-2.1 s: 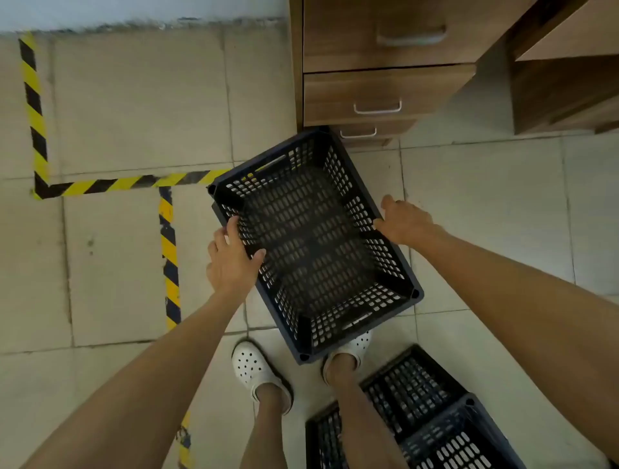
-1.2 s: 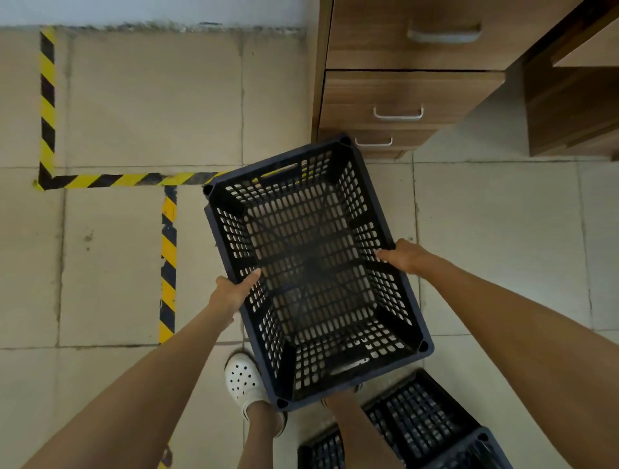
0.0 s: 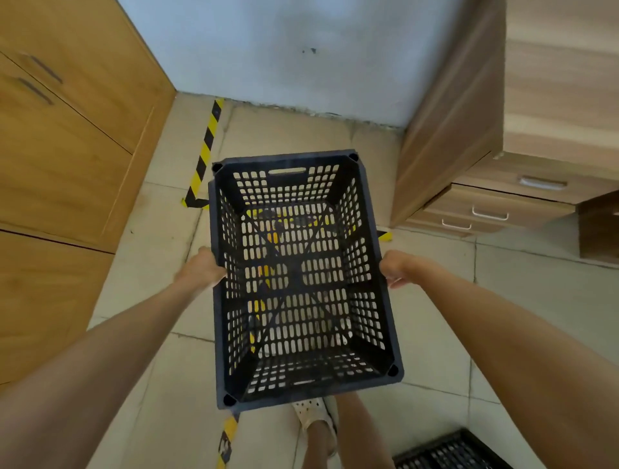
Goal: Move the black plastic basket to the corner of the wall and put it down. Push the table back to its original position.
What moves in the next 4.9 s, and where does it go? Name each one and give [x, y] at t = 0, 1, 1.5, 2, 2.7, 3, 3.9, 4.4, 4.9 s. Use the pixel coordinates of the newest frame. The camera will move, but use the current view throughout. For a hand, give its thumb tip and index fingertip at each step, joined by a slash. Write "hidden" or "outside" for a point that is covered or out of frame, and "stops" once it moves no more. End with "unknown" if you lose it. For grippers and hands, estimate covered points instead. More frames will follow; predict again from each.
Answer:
black plastic basket: [302, 277] [294, 158] [286, 125] [294, 132] [296, 158] [294, 163] [300, 172] stops
left hand: [221, 270]/[210, 258] [221, 106]/[216, 100] [222, 53]/[217, 45] [252, 56]/[245, 52] [254, 96]/[251, 93] [265, 99]/[252, 101] outside outside outside
right hand: [379, 267]/[377, 273] [355, 137]/[352, 145] [346, 99]/[348, 108] [352, 87]/[351, 95] [337, 119]/[339, 118] [332, 125]/[335, 130] outside outside outside

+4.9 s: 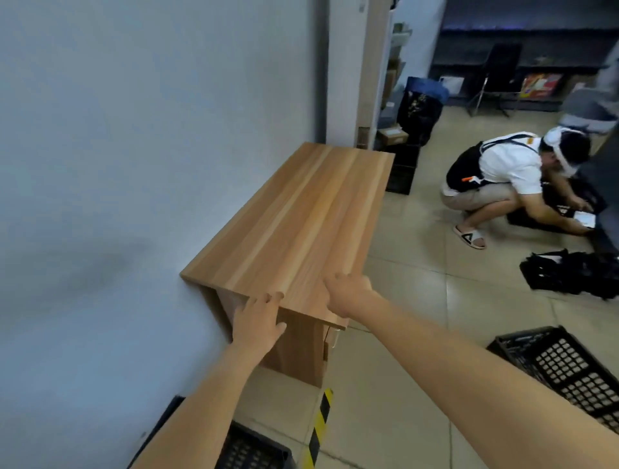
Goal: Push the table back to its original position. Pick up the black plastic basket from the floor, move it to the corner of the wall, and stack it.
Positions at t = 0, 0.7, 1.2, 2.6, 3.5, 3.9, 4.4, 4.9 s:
black plastic basket: [566, 375] [566, 375] [566, 375] [566, 375] [566, 375] [575, 392] [564, 397] [568, 399]
left hand: [286, 319]/[282, 292] outside outside outside [588, 362]/[561, 345] [569, 385]/[535, 366] [556, 389]/[527, 388] [551, 383]/[531, 388]
right hand: [332, 294]/[327, 279] outside outside outside outside outside [615, 379]/[618, 386] [615, 375]/outside

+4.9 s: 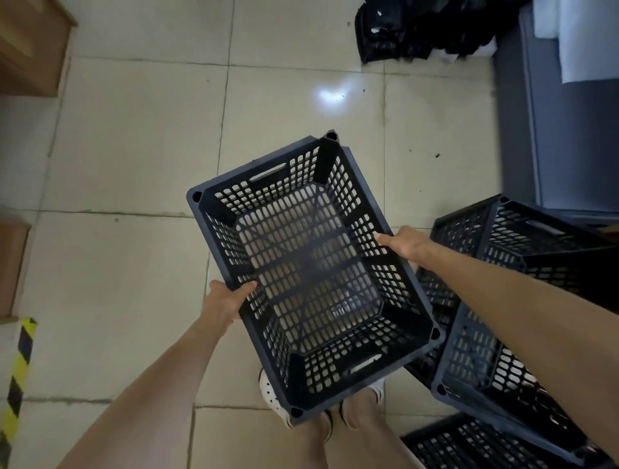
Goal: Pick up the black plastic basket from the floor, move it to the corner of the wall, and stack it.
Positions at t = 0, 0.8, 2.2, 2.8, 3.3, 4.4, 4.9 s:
black plastic basket: [314, 274] [194, 295] outside hidden hidden hidden outside
left hand: [257, 279]/[237, 288] outside unknown
right hand: [372, 233]/[389, 248] [298, 169]/[318, 184] unknown

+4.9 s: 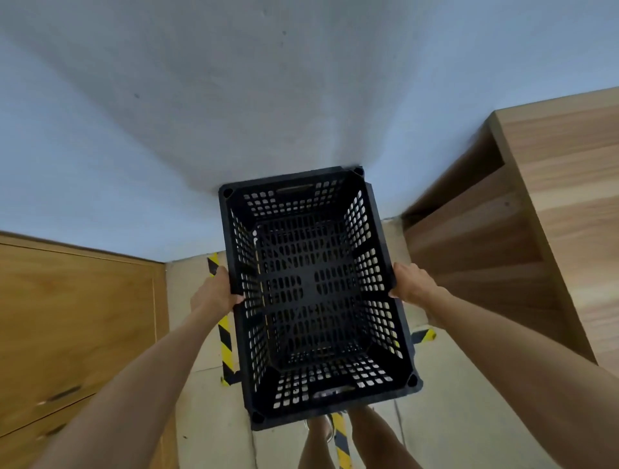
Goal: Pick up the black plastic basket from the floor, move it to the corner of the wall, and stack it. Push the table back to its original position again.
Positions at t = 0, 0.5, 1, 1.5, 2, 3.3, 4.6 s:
left hand: [239, 298]/[227, 285] [241, 297]/[227, 282] [248, 296]/[235, 286] [264, 274]/[270, 251] [308, 236]/[329, 192] unknown
right hand: [391, 293]/[396, 279] [383, 288]/[383, 276] [392, 285]/[391, 277] [393, 262]/[386, 255] [445, 253]/[449, 219] unknown

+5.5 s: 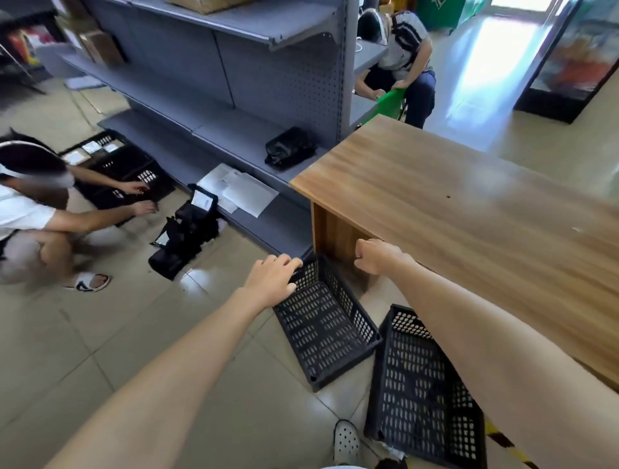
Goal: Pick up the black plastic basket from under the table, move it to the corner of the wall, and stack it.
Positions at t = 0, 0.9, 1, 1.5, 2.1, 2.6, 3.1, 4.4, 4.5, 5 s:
black plastic basket: [323, 321] [323, 321] [323, 321] [319, 320] [321, 328] [319, 331] [293, 328] [132, 353] [123, 376] outside
left hand: [295, 282]/[300, 260] [263, 261]/[269, 255] [268, 266]/[270, 260] [296, 291]/[279, 289] [298, 315]/[281, 319] [287, 314]/[282, 322] [232, 288]/[218, 293] outside outside outside
right hand: [357, 259]/[360, 253] [317, 246]/[317, 251] [320, 254]/[321, 258] [343, 288]/[349, 284] [344, 300]/[354, 298] [346, 299]/[356, 304] [310, 273]/[321, 277] [97, 266]/[112, 262] [80, 284]/[96, 280] [10, 450]/[25, 437]

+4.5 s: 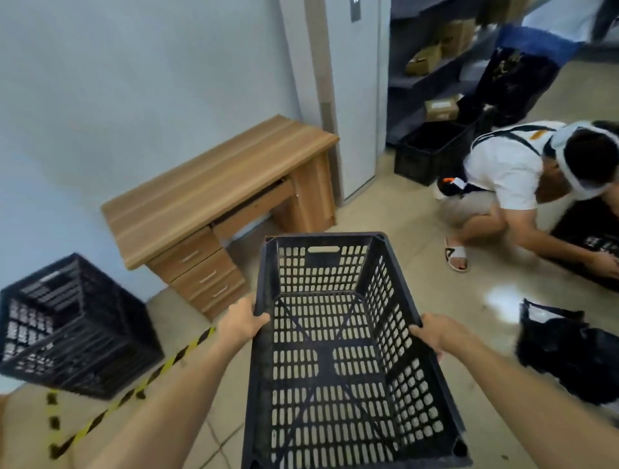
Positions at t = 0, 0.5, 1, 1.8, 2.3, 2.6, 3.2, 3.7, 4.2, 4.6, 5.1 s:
black plastic basket: [343, 356] [202, 408] [99, 442] [37, 354] outside outside outside outside outside outside outside
left hand: [268, 314]/[264, 309] [95, 411]/[78, 421] outside outside outside outside outside outside outside outside outside
right hand: [409, 324]/[419, 333] [263, 339]/[275, 339] [163, 358]/[176, 354] [81, 293]/[99, 289] [37, 272]/[53, 270] [25, 257]/[34, 255] [26, 232]/[32, 232] [24, 235]/[29, 235] [14, 243]/[20, 243] [10, 247]/[27, 247] [9, 246]/[27, 243]

